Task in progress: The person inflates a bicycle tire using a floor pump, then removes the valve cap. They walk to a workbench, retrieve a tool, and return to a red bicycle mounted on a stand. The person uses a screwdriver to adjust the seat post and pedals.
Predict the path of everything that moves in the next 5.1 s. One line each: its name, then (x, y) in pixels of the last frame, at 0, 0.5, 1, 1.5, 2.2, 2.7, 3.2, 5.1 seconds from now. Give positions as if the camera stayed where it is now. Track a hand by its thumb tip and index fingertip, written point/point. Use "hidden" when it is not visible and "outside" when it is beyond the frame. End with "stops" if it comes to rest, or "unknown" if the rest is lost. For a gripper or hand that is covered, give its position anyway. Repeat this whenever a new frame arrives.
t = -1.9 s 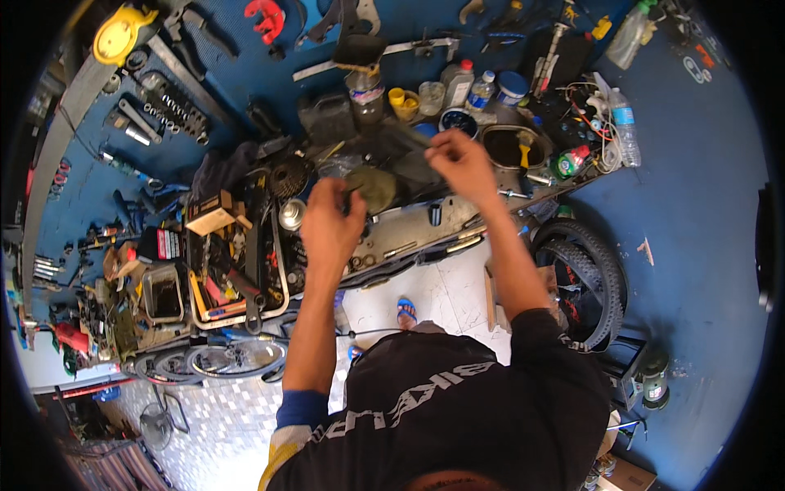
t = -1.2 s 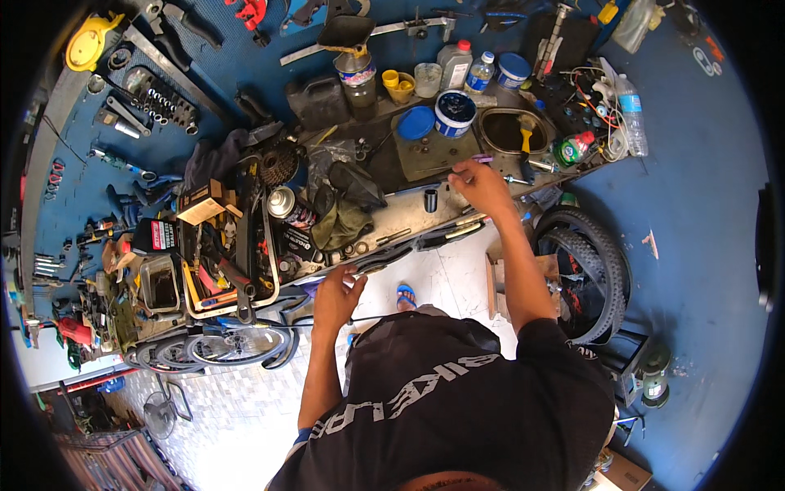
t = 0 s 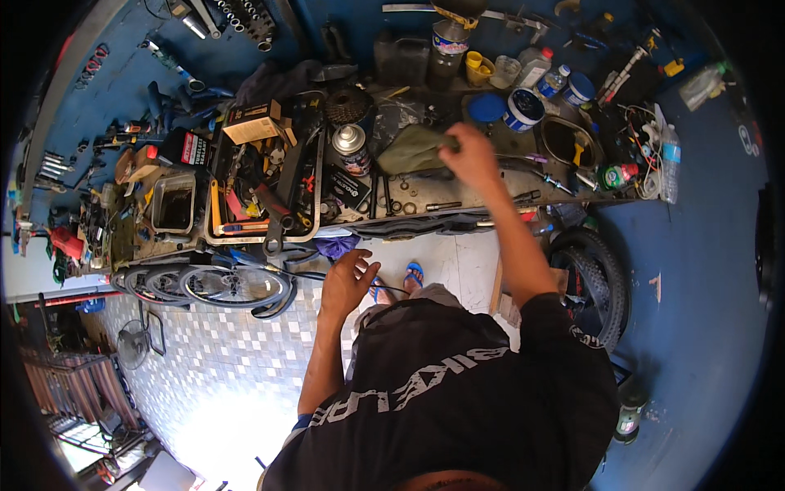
olive green rag: (417, 150) (470, 144) (513, 152) stops
clear plastic bag: (399, 119) (399, 119) (391, 120) (405, 186) (327, 256) (340, 263) (348, 262) (422, 172)
left hand: (377, 266)/(368, 256) (395, 225)/(388, 215) (409, 213)/(403, 204) (401, 211)/(398, 192) (310, 280)/(304, 274) (326, 286)/(319, 280) (332, 280)/(325, 274) (405, 194)/(401, 185)
right hand: (445, 149)/(449, 135) (456, 132)/(462, 121) (403, 110)/(407, 101) (416, 203)/(413, 193) (413, 208)/(410, 200) (386, 197)/(387, 188) (389, 198)/(390, 189) (435, 116)/(438, 103)

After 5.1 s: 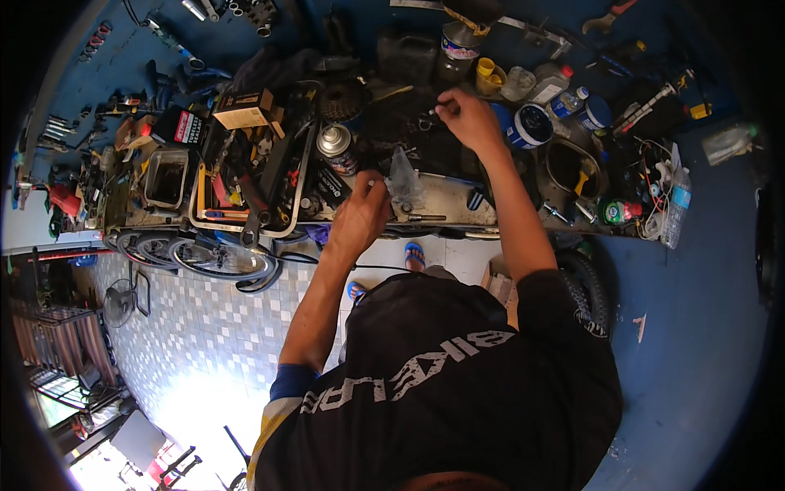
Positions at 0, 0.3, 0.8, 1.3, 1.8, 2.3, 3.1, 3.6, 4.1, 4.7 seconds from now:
clear plastic bag: (404, 179) (405, 171) (410, 171) (402, 177) (403, 180) (406, 179) (400, 183) (401, 187) (406, 182) (407, 152)
small shiny metal part: (426, 122) (426, 115) (413, 122) (402, 158) hidden hidden hidden hidden hidden hidden
small dark metal ring: hidden hidden hidden (420, 121) (420, 121) (422, 123) (420, 160) hidden hidden hidden
left hand: (385, 198)/(382, 188) (390, 201)/(390, 187) (401, 204)/(414, 180) (401, 207)/(403, 184) (390, 201)/(394, 191) (391, 204)/(392, 199) (391, 206)/(398, 196) (386, 201)/(392, 192) (390, 196)/(396, 188) (367, 137)/(359, 110)
right hand: (431, 118)/(437, 105) (428, 121)/(431, 106) (420, 130)/(413, 117) (412, 166)/(404, 153) (421, 175)/(410, 172) (422, 128)/(425, 118) (418, 173)/(415, 160) (427, 192)/(415, 183) (415, 175)/(414, 156) (411, 125)/(411, 118)

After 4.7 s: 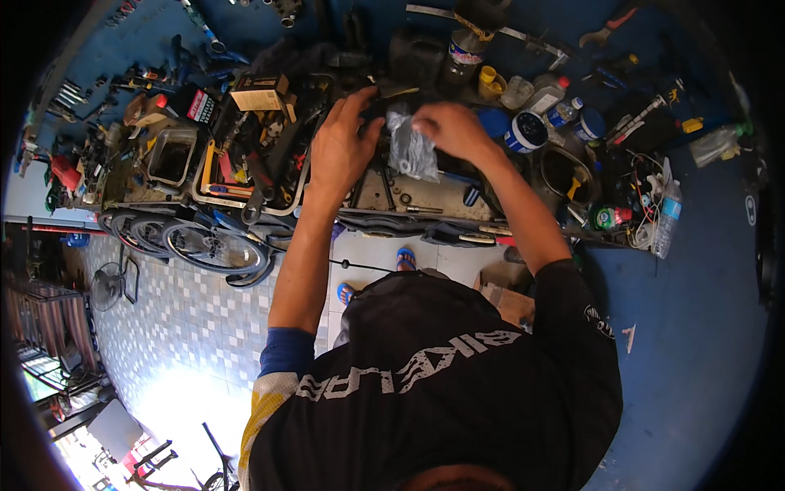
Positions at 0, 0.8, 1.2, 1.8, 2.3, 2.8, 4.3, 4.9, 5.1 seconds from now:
clear plastic bag: (411, 147) (436, 98) stops
large blue T-handle hex wrench: hidden hidden hidden hidden hidden hidden (269, 462) (274, 428) (267, 408)
left hand: (377, 126)/(372, 100) (325, 220)/(315, 203) (318, 238)/(310, 222) (350, 266)/(348, 251) (410, 256)/(404, 242) (386, 271)/(372, 261) (342, 447)/(334, 444) (329, 425)/(306, 413) (316, 389)/(308, 379)
right hand: (417, 123)/(417, 117) (451, 78)/(448, 75) (468, 79)/(468, 67) (603, 151)/(626, 132) (638, 84)/(645, 80) (675, 90)/(647, 74) (278, 468)/(272, 462) (284, 435)/(283, 425) (287, 422)/(278, 402)

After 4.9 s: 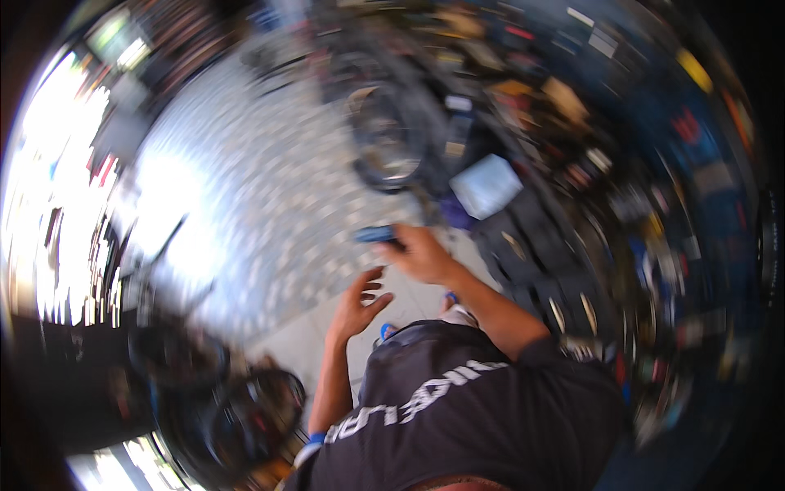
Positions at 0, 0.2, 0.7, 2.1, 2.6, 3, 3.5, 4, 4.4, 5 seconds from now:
large blue T-handle hex wrench: (379, 234) (431, 207) (529, 224) (505, 201) (524, 210) (508, 210) (515, 218) (504, 210) (508, 218) (407, 184)
left hand: (391, 296)/(380, 270) (447, 252)/(443, 242) (540, 249)/(529, 243) (517, 221)/(500, 220) (531, 231)/(516, 224) (516, 232)/(499, 227) (524, 236)/(508, 233) (515, 231)/(497, 227) (521, 235)/(501, 232) (425, 199)/(405, 204)
right hand: (380, 247)/(385, 243) (431, 232)/(436, 217) (581, 251)/(588, 244) (661, 263)/(662, 260) (614, 270)/(614, 270) (626, 304)/(628, 305) (608, 249)/(609, 248) (604, 237)/(605, 236) (586, 215)/(587, 211) (569, 121)/(572, 114)

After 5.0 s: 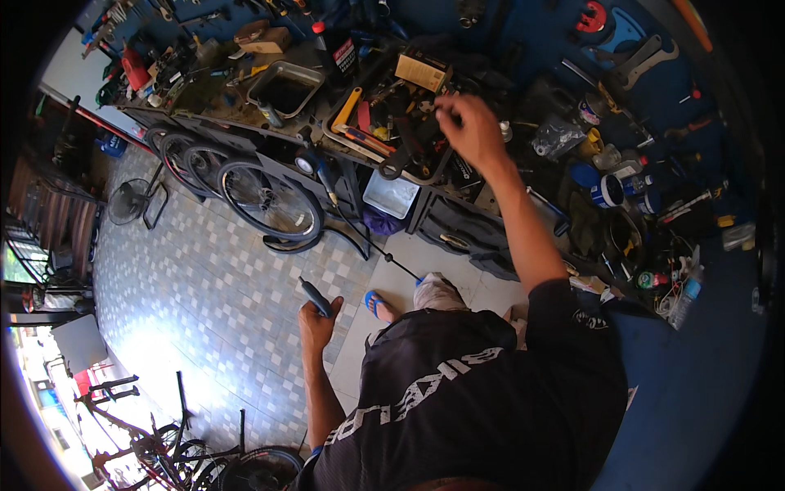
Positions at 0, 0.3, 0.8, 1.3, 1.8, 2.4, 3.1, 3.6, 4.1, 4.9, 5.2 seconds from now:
large blue T-handle hex wrench: (316, 297) (318, 279) (339, 241) (342, 238) (345, 231) (337, 243) (331, 252) (330, 259) (324, 248) (328, 259) (324, 258)
small cardboard inner tube box: (422, 71) (422, 69) (404, 32) (416, 80) stops
dark gray cloth: hidden hidden hidden (429, 40) outside (448, 62) stops
left hand: (342, 299)/(328, 316) (341, 282)/(327, 299) (363, 240)/(349, 260) (367, 238)/(351, 257) (370, 231)/(354, 251) (362, 241)/(348, 262) (356, 248)/(344, 270) (354, 255)/(347, 276) (348, 248)/(339, 265) (350, 256)/(336, 279) (345, 255)/(332, 278)
right hand: (444, 113)/(444, 101) (431, 82)/(434, 48) (397, 31)/(398, 20) (437, 41)/(435, 31) outside (423, 34)/(423, 30) (374, 18)/(385, 3) (378, 11)/(383, 9) (388, 8)/(396, 7) (408, 2)/outside (375, 9)/(385, 9)

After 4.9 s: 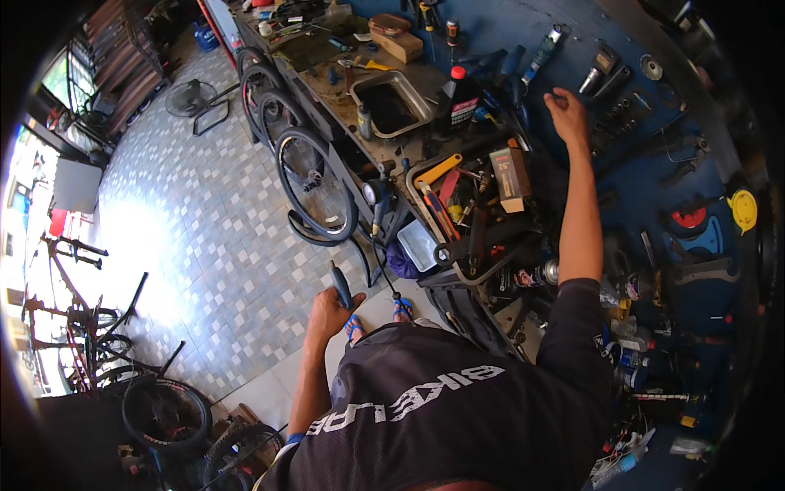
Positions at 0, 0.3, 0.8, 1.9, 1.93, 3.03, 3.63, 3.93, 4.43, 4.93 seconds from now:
large blue T-handle hex wrench: (342, 287) (339, 284) (272, 284) (185, 225) (187, 222) (138, 223) (93, 308) (88, 317) (58, 334) (48, 336)
slim blue T-handle hex wrench: (332, 76) (332, 76) (332, 76) (341, 80) (341, 79) (146, 141) (92, 275) (85, 291) (53, 315) (45, 327)
left hand: (363, 297)/(340, 308) (359, 293)/(337, 305) (289, 291)/(273, 302) (201, 223)/(190, 239) (202, 220)/(191, 236) (146, 208)/(147, 223) (89, 293)/(93, 290) (83, 304)/(88, 303) (54, 325)/(57, 326) (44, 327)/(46, 329)
right hand: (543, 93)/(551, 91) (516, 90)/(523, 93) (371, 76)/(385, 73) (337, 84)/(349, 82) (336, 84)/(349, 82) (149, 134)/(145, 134) (90, 268)/(89, 273) (83, 286)/(84, 292) (48, 300)/(48, 298) (40, 308)/(40, 305)

